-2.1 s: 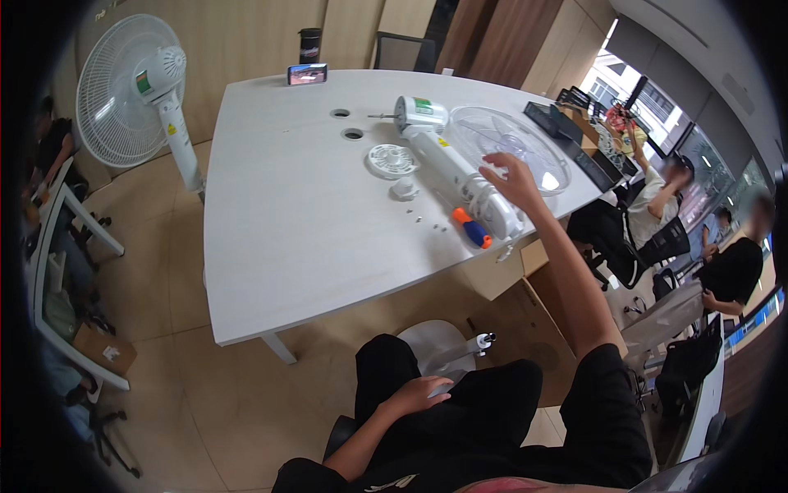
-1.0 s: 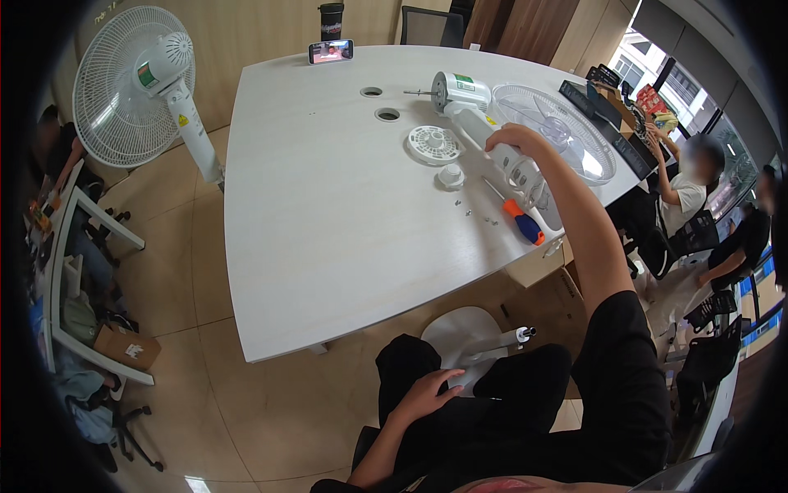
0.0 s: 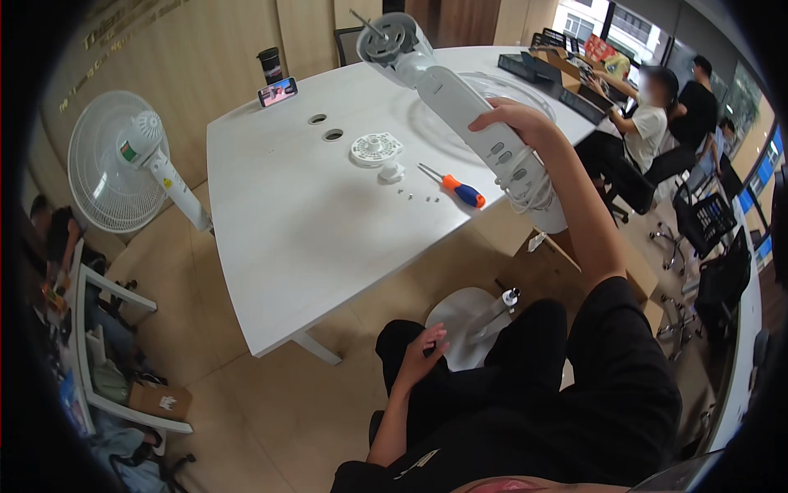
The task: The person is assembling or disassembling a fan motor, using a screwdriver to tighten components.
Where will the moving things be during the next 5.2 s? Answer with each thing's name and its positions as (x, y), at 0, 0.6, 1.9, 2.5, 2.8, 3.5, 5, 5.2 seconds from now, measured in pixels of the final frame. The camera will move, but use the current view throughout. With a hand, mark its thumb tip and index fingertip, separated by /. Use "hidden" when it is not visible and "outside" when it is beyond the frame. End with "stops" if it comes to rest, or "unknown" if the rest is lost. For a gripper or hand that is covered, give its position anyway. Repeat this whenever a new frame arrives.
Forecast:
white fan motor with control column: (464, 111) (632, 168) (603, 274) (528, 339) (506, 391) (515, 388) (494, 378) (494, 380)
left hand: (447, 346)/(441, 325) (541, 337)/(528, 304) (554, 304)/(553, 291) (551, 385)/(551, 365) (538, 409)/(539, 393) (475, 429)/(456, 368) (467, 432)/(427, 389) (469, 437)/(431, 390)
right hand: (472, 130)/(466, 118) (642, 237)/(616, 182) (586, 313)/(595, 258) (549, 375)/(530, 349) (536, 407)/(512, 391) (532, 395)/(512, 385) (407, 213)/(409, 208) (365, 153)/(362, 146)

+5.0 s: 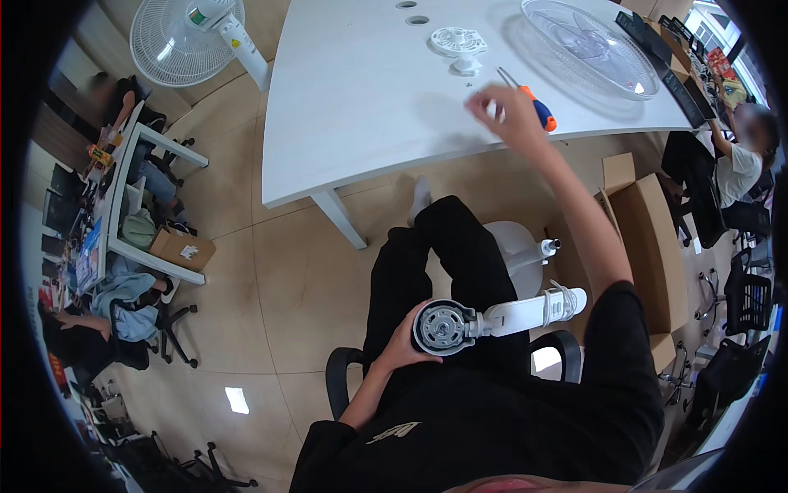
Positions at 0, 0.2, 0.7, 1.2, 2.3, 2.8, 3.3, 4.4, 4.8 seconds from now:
round white vented motor cover: (457, 41) (450, 44) (445, 26) (450, 258) (450, 328) stops
left hand: (444, 362)/(428, 300) (443, 368)/(431, 303) (447, 362)/(433, 306) (446, 357)/(431, 299) (410, 344)/(430, 298) (428, 358)/(428, 296) (444, 365)/(425, 297) stops
right hand: (469, 109)/(473, 106) (446, 46)/(446, 39) (448, 27)/(444, 21) (463, 260)/(461, 230) (451, 335)/(446, 296) (467, 358)/(460, 298) (458, 362)/(464, 296) (468, 357)/(469, 303) (469, 354)/(468, 300)

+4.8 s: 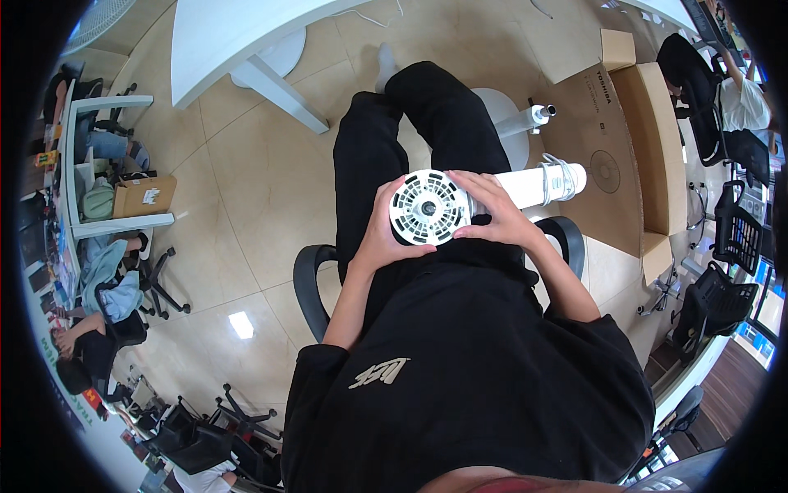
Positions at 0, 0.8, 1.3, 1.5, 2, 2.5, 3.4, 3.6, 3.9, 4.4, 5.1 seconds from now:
orange and blue screwdriver: outside outside outside outside outside outside outside outside outside outside (492, 153)
small metal screw: outside outside outside outside outside (464, 19) (423, 183) (426, 182) hidden hidden hidden
left hand: (433, 250)/(405, 178) (443, 242)/(421, 170) (443, 236)/(419, 166) (443, 237)/(420, 172) (444, 231)/(420, 164) (449, 231)/(427, 163) (449, 234)/(424, 168) (449, 231)/(424, 164) (444, 232)/(420, 169) (444, 230)/(424, 166) (445, 232)/(427, 182)
right hand: (456, 238)/(450, 173) (458, 240)/(448, 177) (462, 243)/(453, 167) (472, 197)/(467, 143) outside outside (432, 189)/(431, 176) (437, 187)/(436, 172) (470, 89)/(477, 74) outside (520, 127)/(509, 95)

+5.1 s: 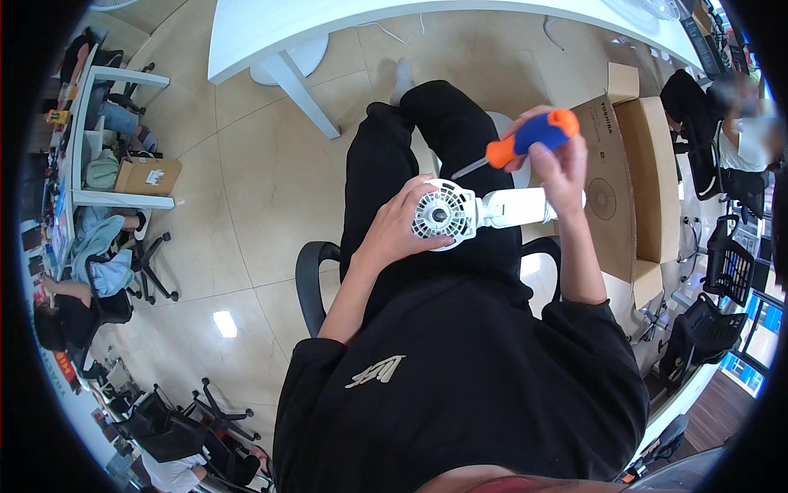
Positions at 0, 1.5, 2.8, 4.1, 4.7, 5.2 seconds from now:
orange and blue screwdriver: (517, 144) (458, 165) (447, 156) (467, 175) (451, 187) (445, 193)
left hand: (447, 242)/(435, 191) (451, 241)/(432, 195) (450, 240)/(429, 191) (445, 232)/(423, 187) (445, 227)/(426, 184) (445, 225)/(425, 181)
right hand: (529, 143)/(521, 114) (466, 185)/(460, 144) (447, 175)/(447, 144) (432, 188)/(433, 169) (427, 178)/(428, 160) (423, 180)/(422, 160)

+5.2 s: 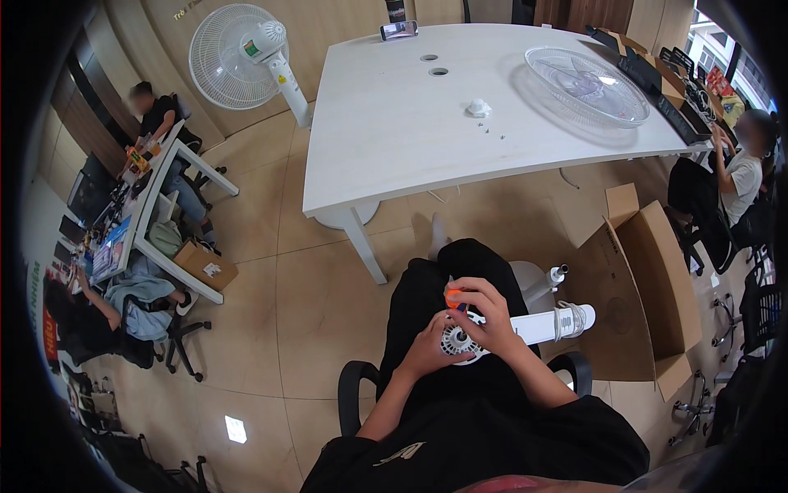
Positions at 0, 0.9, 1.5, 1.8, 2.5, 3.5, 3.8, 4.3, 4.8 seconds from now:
right hand: (451, 311)/(450, 295) (456, 314)/(456, 296) (455, 314)/(456, 298) (458, 315)/(457, 299) (456, 319)/(453, 301) (459, 310)/(456, 295) (463, 307)/(459, 292) stops

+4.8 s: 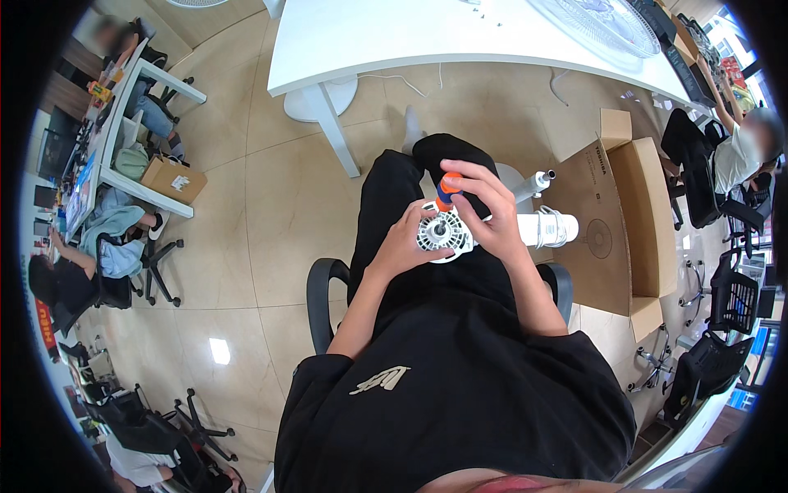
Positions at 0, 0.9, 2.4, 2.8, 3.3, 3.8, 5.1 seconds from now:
right hand: (450, 201)/(448, 183) (436, 209)/(439, 192) (440, 203)/(444, 185) (446, 207)/(446, 185) (449, 207)/(447, 189) (444, 209)/(447, 192) (439, 217)/(441, 196)

